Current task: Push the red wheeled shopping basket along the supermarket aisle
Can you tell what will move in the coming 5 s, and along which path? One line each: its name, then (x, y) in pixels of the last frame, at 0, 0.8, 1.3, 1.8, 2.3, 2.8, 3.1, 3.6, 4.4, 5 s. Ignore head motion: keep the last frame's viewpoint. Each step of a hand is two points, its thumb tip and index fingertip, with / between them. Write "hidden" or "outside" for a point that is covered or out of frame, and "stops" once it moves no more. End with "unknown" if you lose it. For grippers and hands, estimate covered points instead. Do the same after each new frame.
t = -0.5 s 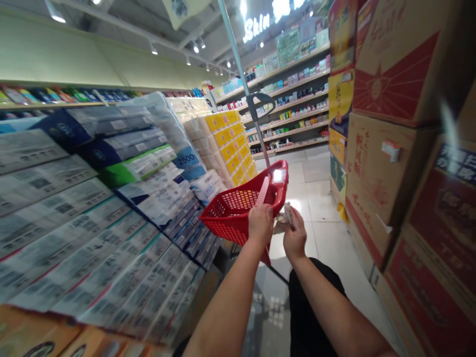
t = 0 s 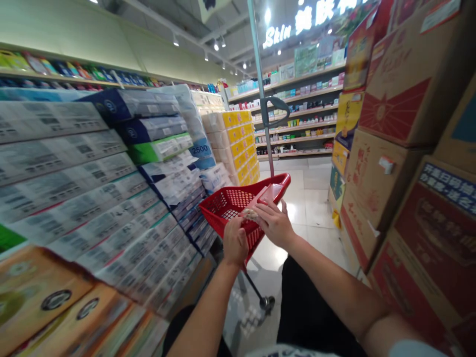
red wheeled shopping basket: (242, 206) (227, 230) (231, 229) (242, 228) (249, 220) (247, 222) (246, 222) (240, 224) (244, 225) (245, 227)
crumpled white cloth: (249, 213) (218, 249) (227, 244) (236, 240) (243, 226) (241, 224) (243, 224) (208, 231) (214, 238) (212, 236)
left hand: (245, 230)/(249, 218) (207, 260)/(215, 255) (197, 256)/(208, 254) (234, 241)/(235, 229) (237, 223)/(233, 230) (236, 223)/(233, 229) (237, 225)/(235, 233) (228, 248)/(227, 233) (221, 258)/(199, 232) (205, 257)/(204, 234)
right hand: (256, 221)/(249, 212) (211, 246)/(221, 247) (204, 245)/(209, 242) (251, 215)/(246, 207) (248, 217)/(249, 216) (246, 215)/(246, 213) (246, 217)/(245, 215) (243, 219)/(240, 215) (213, 250)/(216, 239) (210, 252)/(210, 243)

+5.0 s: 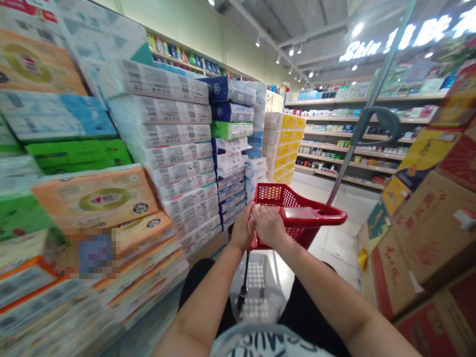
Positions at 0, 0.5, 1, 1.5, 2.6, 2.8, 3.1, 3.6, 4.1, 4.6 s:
crumpled white cloth: (257, 208) (261, 210) (260, 218) hidden (291, 211) (288, 212) (292, 210) (291, 208) (290, 206) (287, 209)
left hand: (253, 220)/(253, 204) (255, 219)/(259, 211) (258, 221)/(255, 205) (266, 228)/(259, 207) (280, 229)/(274, 206) (279, 229)/(276, 209) (282, 228)/(279, 208) (280, 225)/(278, 208) (277, 224)/(273, 206) (276, 224)/(270, 204)
right hand: (254, 219)/(253, 213) (259, 216)/(261, 213) (263, 218)/(262, 209) unknown

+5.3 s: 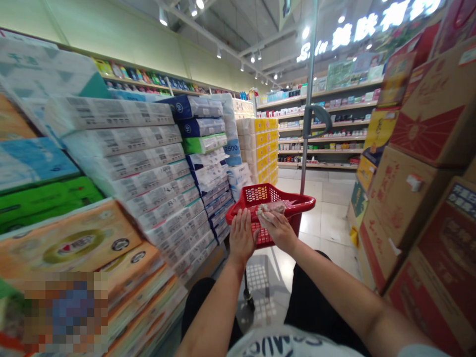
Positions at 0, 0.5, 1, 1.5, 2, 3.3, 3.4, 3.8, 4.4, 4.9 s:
red wheeled shopping basket: (266, 210) (265, 212) (261, 211) (259, 213) (258, 215) (258, 212) (258, 213) (255, 211) stops
crumpled white cloth: (263, 211) (258, 209) (255, 208) (249, 212) (251, 212) (261, 204) (261, 205) (249, 207) (244, 213) (242, 209)
left hand: (258, 228)/(250, 211) (254, 227)/(247, 211) (252, 227)/(245, 212) (250, 229)/(243, 214) (249, 230)/(242, 216) (247, 228)/(240, 214) (247, 228)/(240, 214) (246, 228)/(239, 214) (244, 231)/(238, 216) (242, 231)/(236, 217)
right hand: (267, 221)/(258, 211) (264, 223)/(254, 214) (259, 218)/(251, 208) (251, 220)/(245, 211) (253, 220)/(247, 211) (263, 211)/(258, 203) (264, 214)/(259, 204) (253, 218)/(246, 210) (247, 221)/(239, 215) (244, 215)/(241, 211)

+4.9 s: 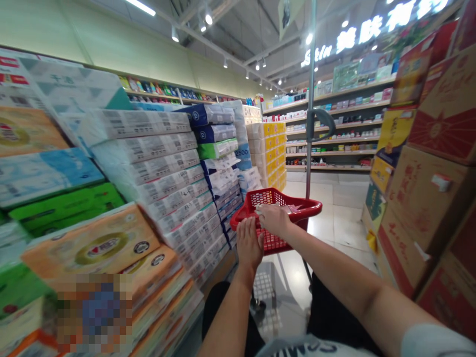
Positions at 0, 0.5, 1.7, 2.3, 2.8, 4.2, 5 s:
red wheeled shopping basket: (271, 216) (274, 219) (278, 215) (281, 215) (281, 218) (297, 207) (315, 192)
crumpled white cloth: (260, 211) hidden (263, 216) (254, 207) (256, 219) (274, 210) (292, 197)
left hand: (262, 233)/(255, 219) (266, 237)/(256, 221) (248, 230)/(244, 216) (259, 235)/(255, 220) (259, 238)/(255, 222) (273, 227)/(271, 213) (289, 210)/(290, 199)

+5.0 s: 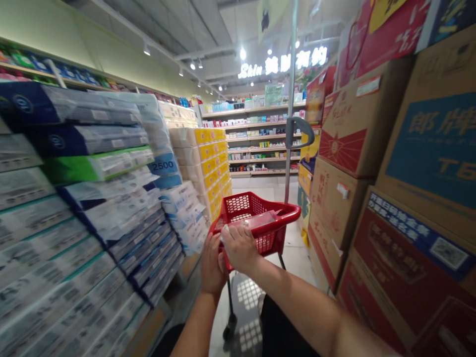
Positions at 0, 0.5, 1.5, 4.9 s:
red wheeled shopping basket: (251, 220) (248, 223) (241, 213) (275, 227)
crumpled white cloth: (226, 232) (227, 227) (219, 223) (247, 227)
left hand: (222, 254)/(222, 237) (217, 247)/(221, 233) (210, 238)/(214, 225) (233, 243)/(238, 228)
right hand: (223, 243)/(222, 231) (222, 240)/(222, 228) (217, 236)/(213, 221) (241, 237)/(244, 229)

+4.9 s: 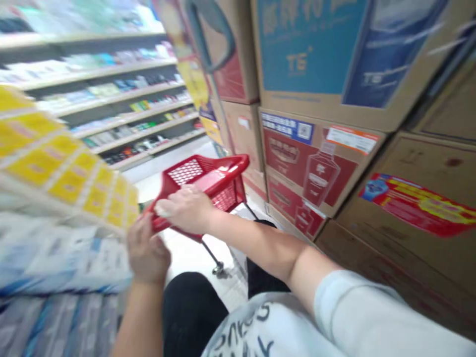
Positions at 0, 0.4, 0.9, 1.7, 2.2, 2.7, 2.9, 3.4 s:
red wheeled shopping basket: (199, 186) (179, 205) (170, 211) (179, 214) (182, 239) (177, 262) (180, 243) (176, 231)
crumpled white cloth: (164, 207) (151, 221) (147, 228) (176, 223) (172, 224) (169, 242) (173, 229) (176, 233)
left hand: (154, 235)/(153, 216) (137, 247)/(145, 225) (137, 251)/(144, 230) (173, 233)/(169, 219) (167, 244)/(167, 240) (157, 261)/(153, 251) (172, 260)/(162, 245) (162, 255)/(162, 239)
right hand: (163, 222)/(162, 212) (154, 232)/(144, 223) (153, 237)/(142, 227) (180, 223)/(170, 215) (176, 234)/(163, 216) (173, 248)/(156, 230) (179, 240)/(167, 224) (184, 238)/(165, 230)

